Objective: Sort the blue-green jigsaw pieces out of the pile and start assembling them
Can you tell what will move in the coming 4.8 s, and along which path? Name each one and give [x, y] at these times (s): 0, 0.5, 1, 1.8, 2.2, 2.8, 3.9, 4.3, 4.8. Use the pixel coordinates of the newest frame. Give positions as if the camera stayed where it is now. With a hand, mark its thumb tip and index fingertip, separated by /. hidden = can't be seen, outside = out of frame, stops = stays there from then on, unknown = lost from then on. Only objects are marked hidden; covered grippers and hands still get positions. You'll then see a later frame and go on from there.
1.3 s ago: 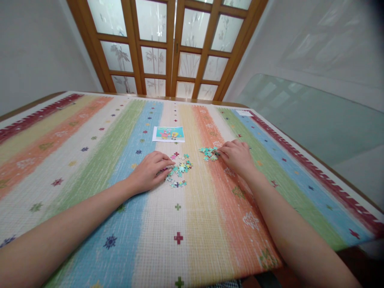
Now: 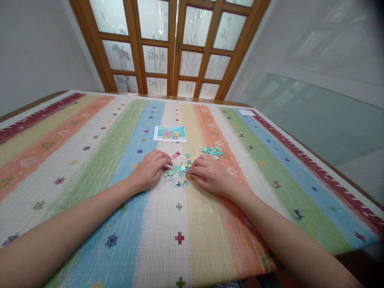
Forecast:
blue-green jigsaw piece: hidden hidden hidden [180, 176] [180, 176] [177, 172] [216, 151] hidden hidden
left hand: [164, 166]/[172, 167] [166, 166]/[172, 168] [171, 176]/[172, 169] [169, 176]/[169, 172] [169, 167]/[166, 168] [178, 172]/[170, 177] [164, 166]/[166, 167] [164, 179]/[166, 172] [167, 182]/[170, 174]
right hand: [190, 175]/[188, 176] [188, 183]/[185, 182] [187, 179]/[187, 177] [184, 179]/[182, 177] [183, 178]/[181, 177] [178, 175]/[177, 177] [220, 152]/[216, 152] [218, 152]/[213, 151] [214, 152]/[209, 151]

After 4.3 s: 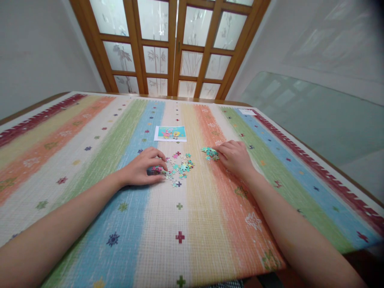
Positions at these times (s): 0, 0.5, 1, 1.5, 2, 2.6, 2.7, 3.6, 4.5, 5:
left hand: [165, 179]/[167, 172] [167, 182]/[171, 173] [167, 171]/[168, 171] [161, 164]/[168, 167] [159, 158]/[166, 161] [164, 174]/[164, 168] [165, 173]/[164, 169] [172, 166]/[168, 166] [171, 163]/[169, 164] [170, 163]/[169, 163]
right hand: [219, 151]/[214, 151] [215, 152]/[210, 151] [171, 180]/[173, 178] [175, 179]/[173, 177] [175, 179]/[177, 180] [175, 181]/[175, 179] [176, 182]/[175, 179] [174, 180]/[177, 178] [170, 179]/[171, 170] [173, 180]/[176, 175]

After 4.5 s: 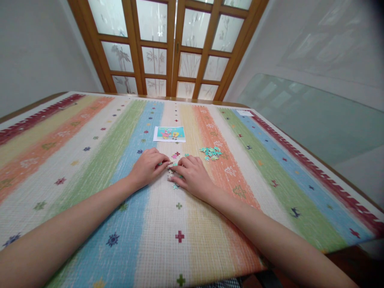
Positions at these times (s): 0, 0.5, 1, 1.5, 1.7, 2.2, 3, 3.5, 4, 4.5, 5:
blue-green jigsaw piece: [170, 175] [173, 176] [211, 148] hidden hidden hidden hidden hidden hidden hidden hidden
blue-green jigsaw piece: [170, 163] [170, 162] [170, 162] [174, 168] [177, 172] [219, 144] hidden hidden hidden hidden hidden
pile of colorful jigsaw pieces: [175, 164] [175, 164] [175, 164] [175, 164] [175, 164] [175, 164] [175, 164] [175, 164] [175, 164] [183, 166] [180, 166]
left hand: [170, 163]/[168, 164] [170, 163]/[168, 163] [169, 163]/[168, 163] [172, 169]/[173, 168] [175, 177]/[175, 174] [165, 161]/[166, 160] [165, 162]/[169, 158] [165, 163]/[170, 158] [168, 165]/[174, 157] [175, 180]/[186, 169] [168, 171]/[177, 166]
right hand: [170, 179]/[171, 170] [173, 180]/[176, 175] [214, 148]/[211, 150] [194, 160]/[191, 159] [178, 176]/[178, 176] [222, 144]/[222, 146] [195, 160]/[191, 157] [196, 161]/[188, 155] [196, 160]/[189, 154] [202, 160]/[192, 157] [192, 168]/[188, 163]

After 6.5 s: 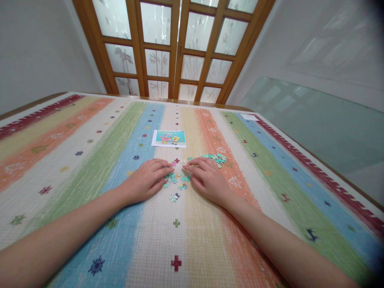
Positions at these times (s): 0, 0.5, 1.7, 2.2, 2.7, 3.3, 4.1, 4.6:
blue-green jigsaw piece: hidden hidden hidden [183, 175] [185, 170] [219, 152] hidden hidden
right hand: [191, 175]/[183, 170] [186, 177]/[184, 175] [188, 170]/[186, 171] [185, 176]/[185, 172] [187, 172]/[185, 173] [223, 155]/[219, 158] [194, 174]/[190, 173] [185, 179]/[180, 178]

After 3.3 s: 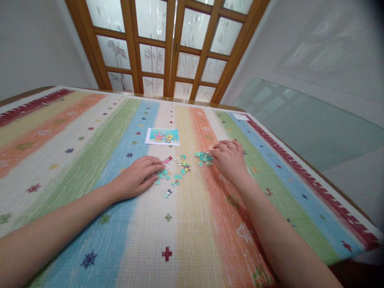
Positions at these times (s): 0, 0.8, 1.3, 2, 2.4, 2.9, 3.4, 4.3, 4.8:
blue-green jigsaw piece: hidden hidden [172, 174] [167, 178] [210, 153] hidden hidden hidden hidden
left hand: [157, 176]/[167, 169] [163, 176]/[169, 171] [164, 174]/[167, 171] [167, 176]/[165, 176] [157, 173]/[163, 173] [155, 169]/[163, 167] [155, 181]/[162, 174] [159, 177]/[159, 177] [160, 177]/[159, 174]
right hand: [214, 153]/[210, 155] [186, 171]/[182, 170] [177, 175]/[173, 175] [168, 178]/[169, 180] [211, 155]/[209, 155] [206, 159]/[201, 156] [185, 176]/[179, 175] [189, 174]/[187, 168] [186, 173]/[185, 171]

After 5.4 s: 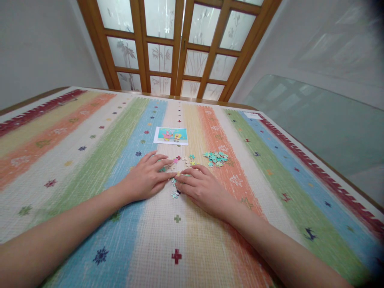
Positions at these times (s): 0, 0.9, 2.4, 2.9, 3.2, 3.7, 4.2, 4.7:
left hand: [167, 180]/[177, 175] [171, 180]/[175, 176] [168, 180]/[179, 169] [168, 180]/[179, 172] [168, 181]/[179, 172] [168, 180]/[179, 173] [157, 161]/[161, 156] [153, 156]/[157, 154]
right hand: [182, 190]/[177, 187] [185, 175]/[183, 175] [205, 169]/[197, 161] [201, 169]/[198, 165] [199, 167]/[197, 165] [202, 168]/[199, 165] [201, 170]/[199, 170] [203, 167]/[201, 168]

